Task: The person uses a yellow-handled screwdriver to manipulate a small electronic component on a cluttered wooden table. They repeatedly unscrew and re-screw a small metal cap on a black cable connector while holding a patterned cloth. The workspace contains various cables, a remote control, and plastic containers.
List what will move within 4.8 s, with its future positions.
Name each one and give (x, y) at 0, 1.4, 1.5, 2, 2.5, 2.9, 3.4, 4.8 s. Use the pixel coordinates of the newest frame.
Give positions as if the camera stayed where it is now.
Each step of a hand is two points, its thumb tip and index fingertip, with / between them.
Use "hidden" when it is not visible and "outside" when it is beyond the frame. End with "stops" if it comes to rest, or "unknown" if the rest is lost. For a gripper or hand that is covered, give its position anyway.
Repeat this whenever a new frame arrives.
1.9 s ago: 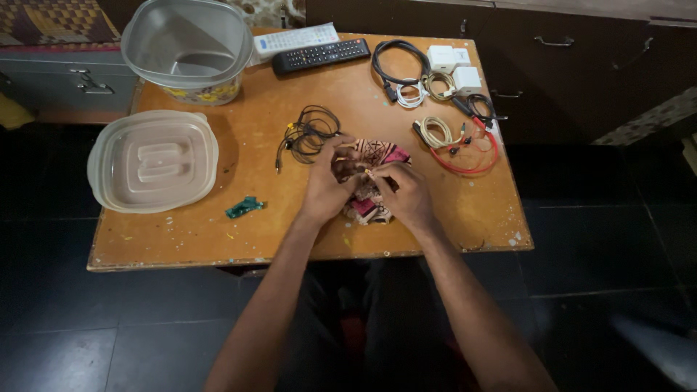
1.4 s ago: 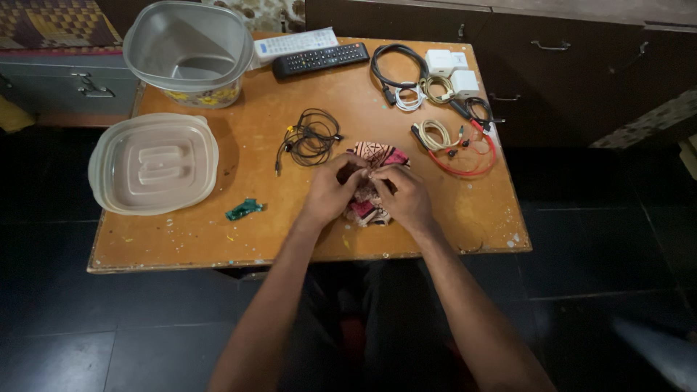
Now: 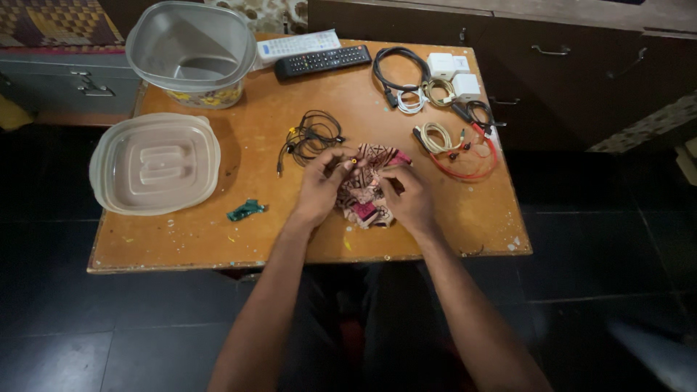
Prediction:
pink patterned cloth: (368, 187) (367, 202) stops
left hand: (349, 164)/(356, 155) (348, 165)/(353, 153) (348, 170)/(354, 154) (354, 170)/(356, 158) stops
right hand: (380, 178)/(382, 172) (425, 184)/(424, 171) (408, 177)/(407, 164) (364, 173)/(364, 160) (366, 172)/(368, 168) (370, 168)/(372, 166) (368, 171)/(371, 168) (366, 176)/(367, 167)

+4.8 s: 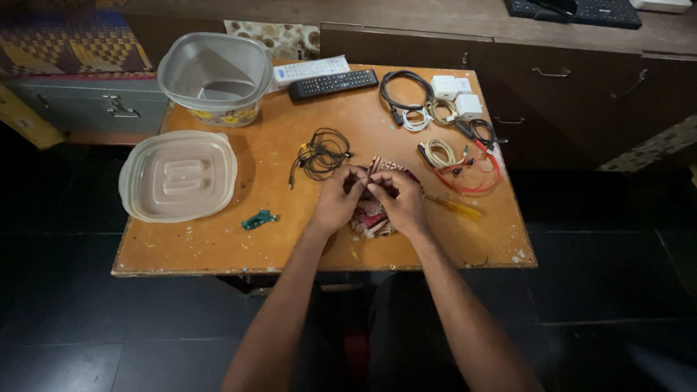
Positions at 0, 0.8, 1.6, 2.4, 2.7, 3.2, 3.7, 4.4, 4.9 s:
left hand: (364, 181)/(363, 178) (366, 185)/(367, 177) (363, 180)/(365, 171) (346, 159)/(346, 150) (348, 157)/(345, 146) stops
right hand: (371, 187)/(373, 179) (379, 181)/(376, 175) (392, 176)/(395, 167) (394, 173)/(396, 166) (390, 160)/(392, 154) (369, 154)/(369, 149) (367, 153)/(367, 148) (362, 156)/(360, 149) (361, 158)/(361, 147)

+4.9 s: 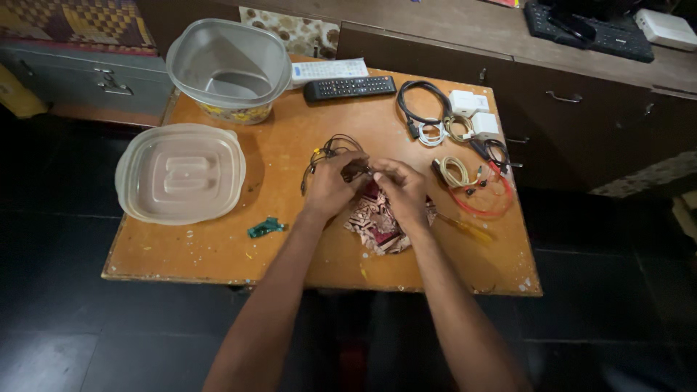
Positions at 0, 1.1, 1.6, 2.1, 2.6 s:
black wired earphones: (332, 152) (340, 166) (352, 183) (392, 177) (399, 180)
left hand: (367, 177)/(365, 156) (301, 153)/(301, 148) (315, 118)/(331, 109) (356, 121)/(356, 172) (385, 155)/(381, 180)
right hand: (378, 174)/(377, 162) (432, 174)/(432, 161) (385, 138)/(381, 133) (402, 152)/(394, 150) (421, 155)/(418, 157)

